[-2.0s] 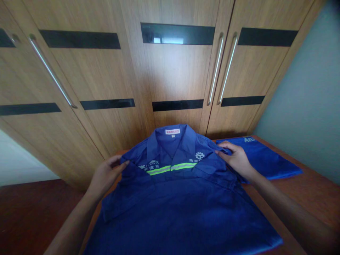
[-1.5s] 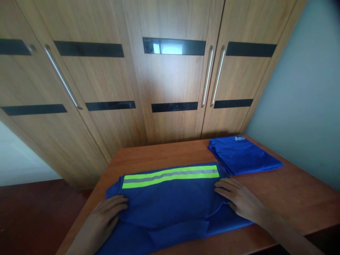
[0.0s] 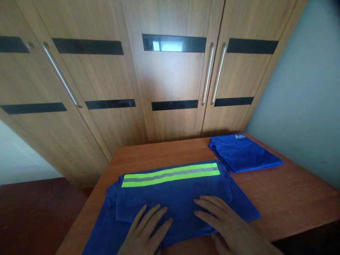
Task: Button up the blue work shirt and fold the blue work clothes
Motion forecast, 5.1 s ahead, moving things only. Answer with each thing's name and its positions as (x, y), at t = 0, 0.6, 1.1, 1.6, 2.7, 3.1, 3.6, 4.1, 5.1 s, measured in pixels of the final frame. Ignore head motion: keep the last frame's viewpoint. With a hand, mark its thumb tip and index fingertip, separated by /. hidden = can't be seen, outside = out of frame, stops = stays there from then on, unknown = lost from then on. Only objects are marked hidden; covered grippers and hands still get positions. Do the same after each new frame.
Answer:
blue work shirt with reflective stripe: (173, 204) (173, 204) (173, 204) (179, 205) (160, 195) (151, 196) (155, 198) (156, 200) (159, 200)
left hand: (147, 240)/(173, 221) (179, 224)/(184, 200) (180, 209)/(181, 191) (184, 204)/(178, 181) (179, 202)/(180, 190) (135, 223)/(133, 214) (135, 208)/(135, 190) (122, 214)/(130, 196) (160, 187)/(158, 171)
right hand: (219, 232)/(194, 215) (191, 216)/(186, 193) (225, 182)/(226, 174) (223, 178)/(219, 181) (158, 165)/(160, 151) (156, 201)/(155, 181) (189, 212)/(171, 197) (193, 221)/(173, 206) (164, 190)/(166, 171)

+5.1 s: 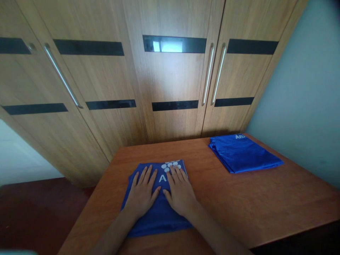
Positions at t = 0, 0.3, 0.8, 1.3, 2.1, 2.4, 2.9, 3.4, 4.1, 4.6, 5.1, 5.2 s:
blue work shirt with reflective stripe: (159, 200) (159, 200) (182, 203) (184, 204) (200, 201) (233, 169) (243, 149) stops
left hand: (160, 186)/(159, 170) (160, 187)/(159, 171) (149, 189)/(144, 177) (147, 184)/(146, 181) (173, 188)/(168, 172) (203, 166)/(194, 150) (227, 152)/(215, 141) (211, 160)/(207, 153) (171, 175)/(174, 169) (173, 175)/(175, 170) stops
right hand: (164, 190)/(167, 171) (164, 193)/(167, 174) (192, 193)/(187, 175) unknown

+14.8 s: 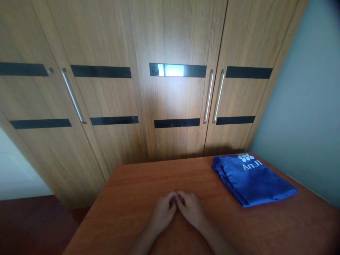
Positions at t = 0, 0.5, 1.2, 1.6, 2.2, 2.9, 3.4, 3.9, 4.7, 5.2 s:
blue work shirt with reflective stripe: (253, 178) (253, 178) (253, 178) (253, 178) (253, 178) (253, 178) (252, 179) (236, 181) (168, 203) (163, 214)
folded blue work garment: hidden hidden hidden hidden hidden hidden hidden (234, 192) (169, 215) hidden
left hand: (174, 204)/(181, 203) (175, 204)/(180, 203) (175, 204)/(181, 202) (175, 205)/(181, 203) (175, 204)/(181, 203) (174, 205)/(180, 204) (185, 195)/(185, 186) (219, 181)/(217, 176) (147, 202)/(145, 188) (140, 199)/(139, 193)
right hand: (178, 198)/(174, 200) (178, 198)/(174, 200) (178, 199)/(174, 200) (178, 199)/(174, 200) (178, 199)/(174, 201) (222, 174)/(219, 170) (261, 169)/(261, 163) (246, 173)/(247, 168) (192, 197)/(197, 184) (188, 210)/(190, 191)

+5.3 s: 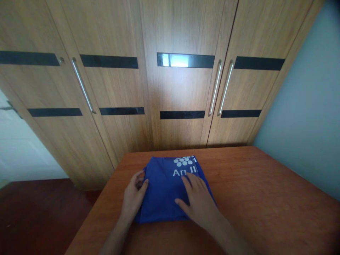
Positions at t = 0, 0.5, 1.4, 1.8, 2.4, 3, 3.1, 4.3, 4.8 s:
blue work shirt with reflective stripe: (169, 190) (171, 185) (177, 182) (172, 187) (195, 187) (196, 188) (196, 189) (195, 181) (194, 185)
left hand: (148, 179)/(145, 172) (145, 177)/(143, 174) (148, 176)/(154, 176) (149, 179)/(152, 176) (152, 183)/(151, 176) (156, 188)/(163, 176) (160, 173)/(163, 169) (169, 174)/(169, 169) (163, 166)/(163, 166)
right hand: (177, 203)/(180, 179) (168, 183)/(161, 179) (184, 180)/(178, 176) (197, 168)/(188, 167) (255, 200)/(261, 185) (234, 172)/(227, 165) (229, 161)/(223, 156) (237, 151)/(240, 141) (224, 168)/(218, 165)

